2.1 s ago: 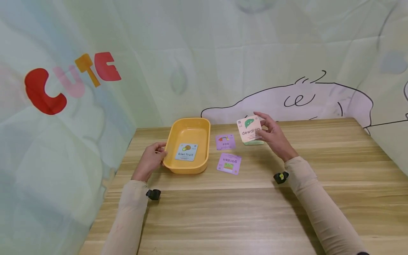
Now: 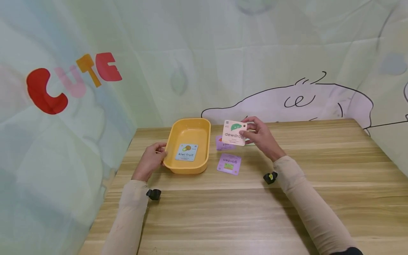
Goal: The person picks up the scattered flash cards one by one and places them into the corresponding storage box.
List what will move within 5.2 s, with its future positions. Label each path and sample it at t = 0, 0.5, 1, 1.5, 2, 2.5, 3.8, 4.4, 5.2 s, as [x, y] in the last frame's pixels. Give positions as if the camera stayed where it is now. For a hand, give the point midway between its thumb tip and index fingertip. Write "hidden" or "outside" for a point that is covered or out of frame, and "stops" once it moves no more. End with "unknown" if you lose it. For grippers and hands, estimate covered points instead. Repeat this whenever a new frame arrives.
peach dewdrop flash card: [234, 133] [227, 134] [220, 135] [215, 136] [211, 138] [206, 139] [193, 144] [190, 145] [186, 145]
right hand: [233, 127] [226, 128] [219, 130] [214, 131] [209, 133] [205, 134] [191, 138] [187, 139] [183, 139]

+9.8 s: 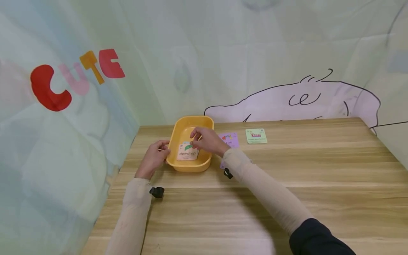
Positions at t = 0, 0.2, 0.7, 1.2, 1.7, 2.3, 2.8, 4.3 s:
right hand: [184, 141] [185, 141] [189, 143] [201, 140] [222, 135] [239, 129] [243, 130] [246, 133]

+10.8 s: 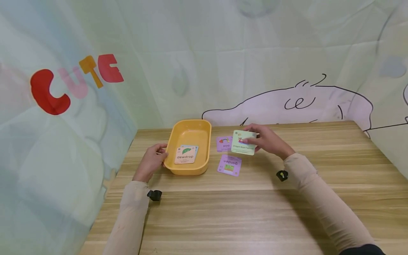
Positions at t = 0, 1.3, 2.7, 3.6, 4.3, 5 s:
light green flash card: [244, 142] [232, 142] [220, 143] [213, 143] [208, 144] [204, 145]
right hand: [234, 137] [222, 137] [211, 138] [203, 139] [198, 140] [195, 140]

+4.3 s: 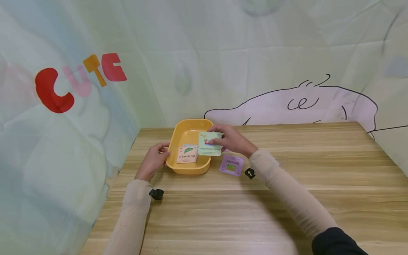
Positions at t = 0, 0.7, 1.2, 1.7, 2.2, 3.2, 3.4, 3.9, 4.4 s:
light green flash card: [210, 144] [206, 145] [203, 146] [201, 145] [198, 145] [194, 145] stops
right hand: [200, 139] [197, 140] [193, 141] [191, 141] [190, 140] [185, 140] stops

